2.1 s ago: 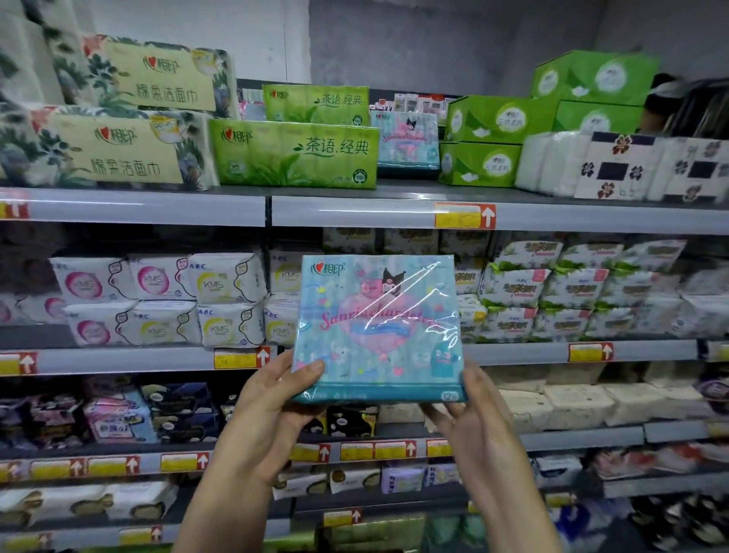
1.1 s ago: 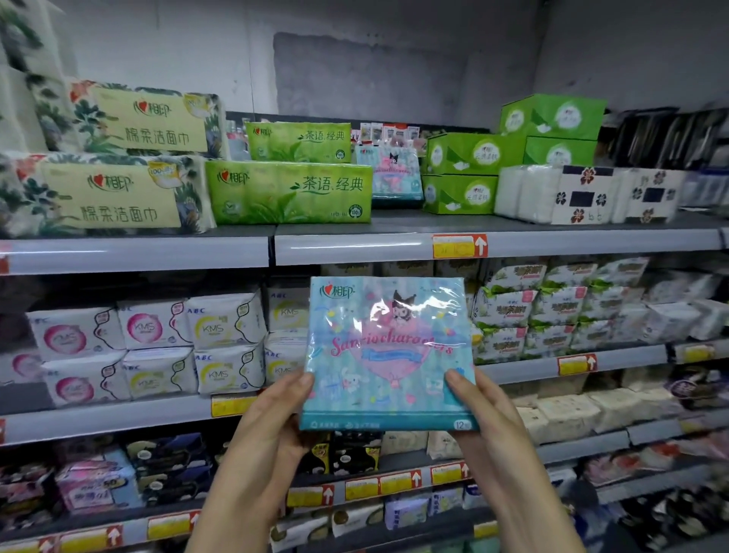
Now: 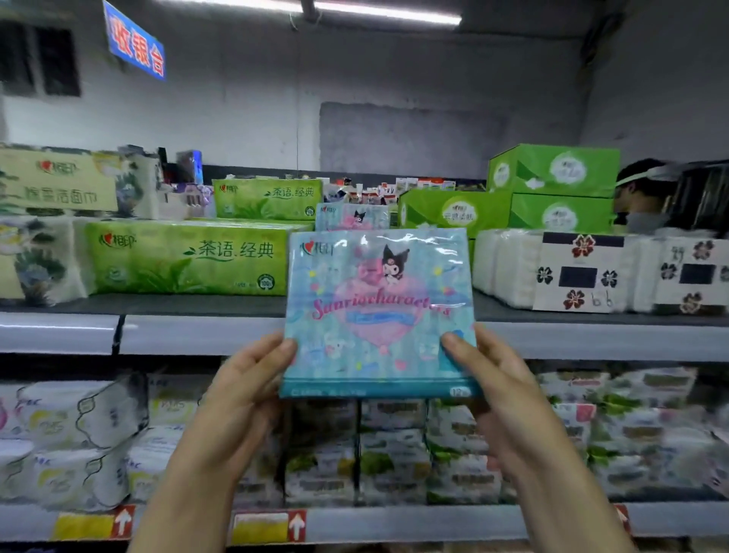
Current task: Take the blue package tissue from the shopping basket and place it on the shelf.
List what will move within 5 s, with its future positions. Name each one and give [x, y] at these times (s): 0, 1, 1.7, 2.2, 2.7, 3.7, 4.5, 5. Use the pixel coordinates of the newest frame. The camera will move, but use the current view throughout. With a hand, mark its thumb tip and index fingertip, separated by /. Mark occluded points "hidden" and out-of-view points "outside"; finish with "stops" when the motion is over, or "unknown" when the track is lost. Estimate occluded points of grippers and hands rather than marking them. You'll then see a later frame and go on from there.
blue Sanrio tissue pack: [379, 312] [362, 180] [348, 196] [351, 225] [349, 238] stops
left hand: [302, 359]/[315, 337] [335, 145]/[330, 146] [320, 168]/[322, 176] [325, 199]/[325, 202] [338, 179]/[330, 199] [331, 234]/[333, 204] [324, 196]/[323, 201] [322, 184]/[320, 188]
right hand: [439, 340]/[430, 319] [394, 199]/[395, 195] [381, 182]/[385, 156] [395, 209]/[387, 205] [392, 218]/[382, 203] [386, 220]/[383, 205] [376, 221]/[372, 209] [373, 221]/[369, 196]

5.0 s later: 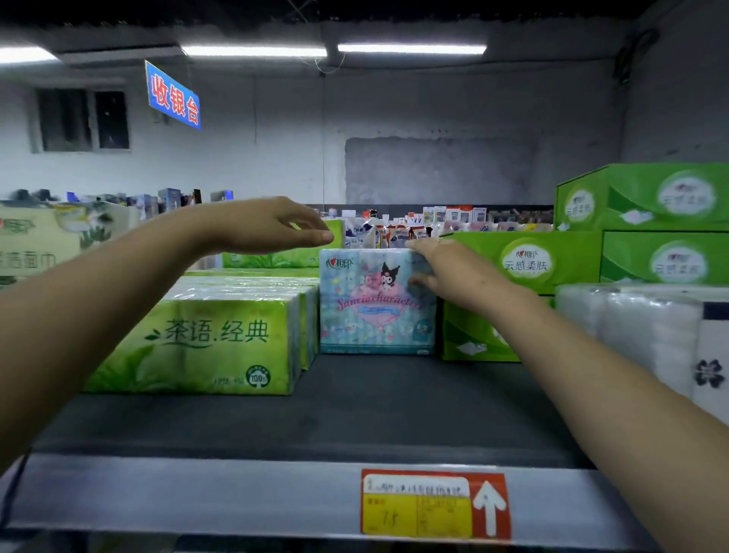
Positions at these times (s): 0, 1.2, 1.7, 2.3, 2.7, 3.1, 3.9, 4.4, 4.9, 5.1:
left hand: [336, 236]/[336, 237] outside/[1, 518] unknown
right hand: [408, 276]/[402, 242] [554, 471]/[513, 457] unknown

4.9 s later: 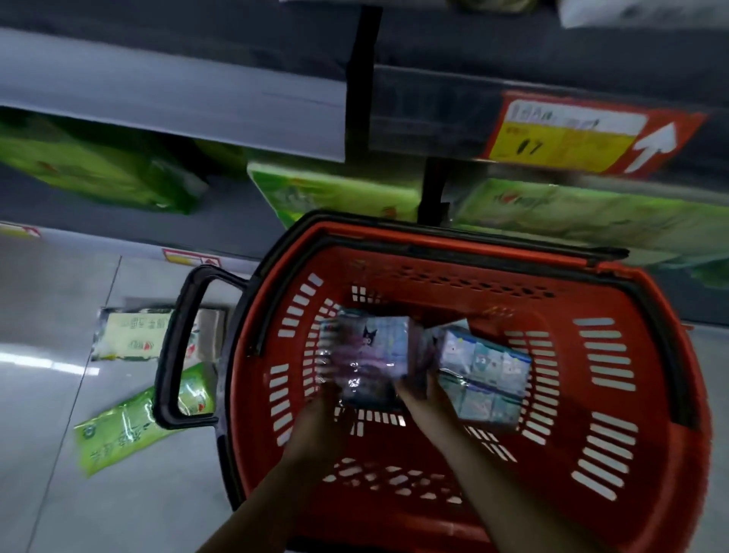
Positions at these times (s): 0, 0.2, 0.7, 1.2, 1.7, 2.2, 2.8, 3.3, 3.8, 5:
blue Sanrio tissue pack: [371, 360] [372, 360] [366, 359] [398, 362] [436, 394] hidden hidden hidden hidden hidden
left hand: [349, 403]/[344, 386] [342, 400]/[348, 385] [338, 393]/[343, 385] [343, 391]/[335, 369] [388, 422]/[379, 393] unknown
right hand: [395, 377]/[421, 363] [376, 375]/[403, 368] [374, 378]/[419, 365] [421, 386]/[425, 383] [531, 440]/[491, 395] unknown

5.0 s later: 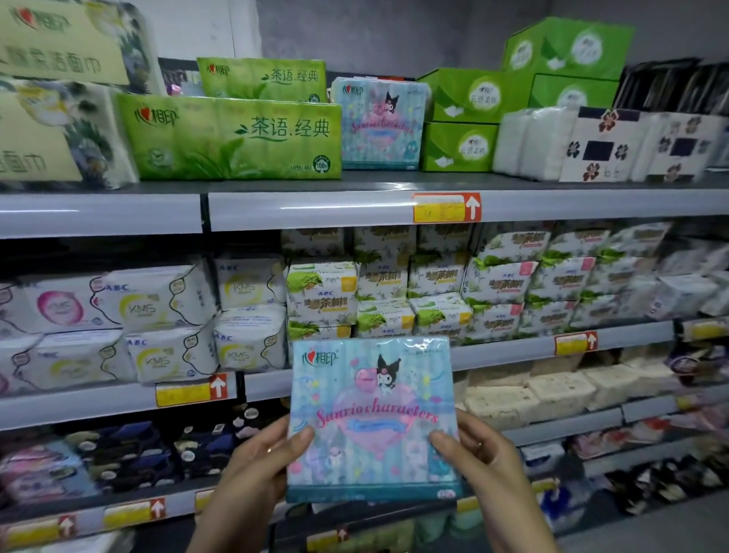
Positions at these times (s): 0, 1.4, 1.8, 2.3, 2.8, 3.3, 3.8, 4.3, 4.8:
blue Sanrio tissue pack: [374, 418] [444, 300] [458, 193] [445, 62] [395, 64] [387, 86] [379, 108] [378, 133] [381, 130]
left hand: [313, 436]/[322, 416] [440, 305]/[407, 297] [456, 208]/[401, 186] [400, 77]/[393, 55] [365, 67]/[358, 70] [362, 94]/[355, 92] [354, 114]/[353, 107] [359, 125]/[356, 70] [366, 120]/[356, 65]
right hand: [432, 462]/[419, 416] [511, 316]/[503, 299] [535, 218]/[517, 204] [492, 85]/[491, 67] [430, 79]/[428, 71] [422, 92]/[420, 83] [414, 113]/[411, 107] [411, 137]/[414, 112] [412, 139]/[418, 73]

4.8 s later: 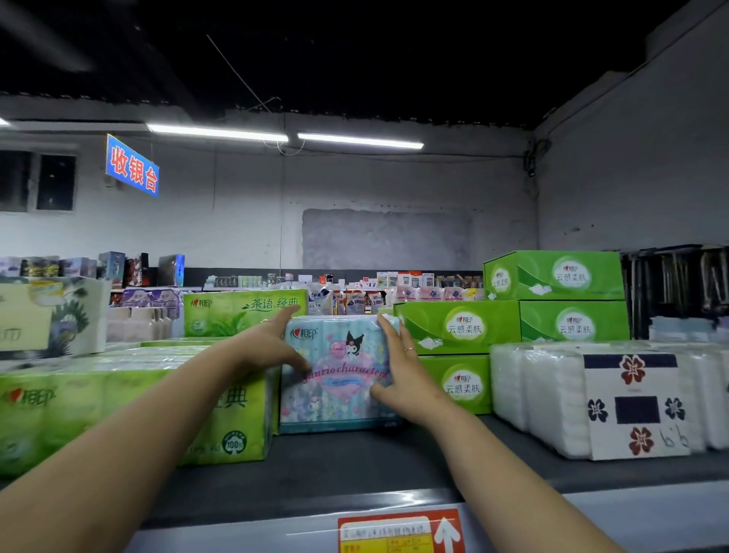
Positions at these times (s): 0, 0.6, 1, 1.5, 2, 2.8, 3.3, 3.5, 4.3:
left hand: [311, 371]/[309, 308] [297, 316]/[295, 319] [266, 281]/[262, 292] [230, 352]/[228, 348] [214, 459]/[222, 471] outside unknown
right hand: [376, 386]/[376, 314] [365, 360]/[389, 296] [391, 340]/[424, 281] [431, 351]/[451, 310] [468, 430]/[459, 426] [450, 537]/[430, 534] outside outside outside

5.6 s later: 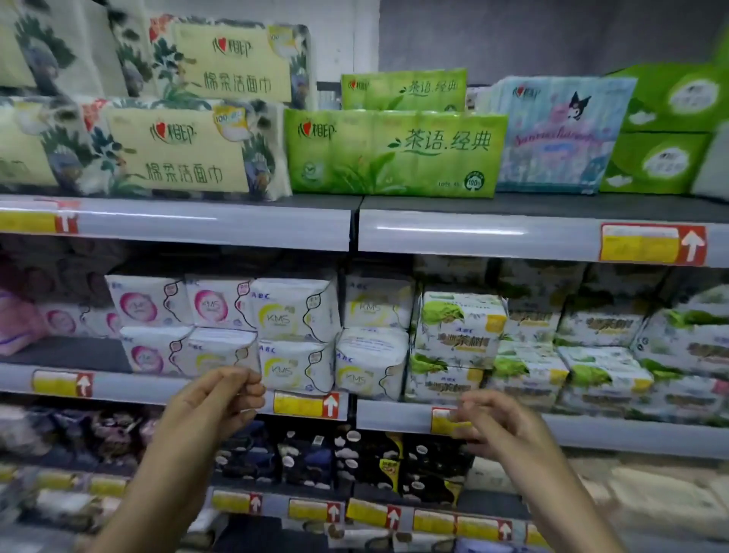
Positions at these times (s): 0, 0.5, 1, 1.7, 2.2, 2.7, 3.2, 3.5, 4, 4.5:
left hand: [243, 366]/[264, 376] [268, 466]/[287, 483] [305, 529]/[320, 540] outside outside outside outside outside outside outside
right hand: [462, 399]/[452, 400] [441, 491]/[430, 493] outside outside outside outside outside outside outside outside

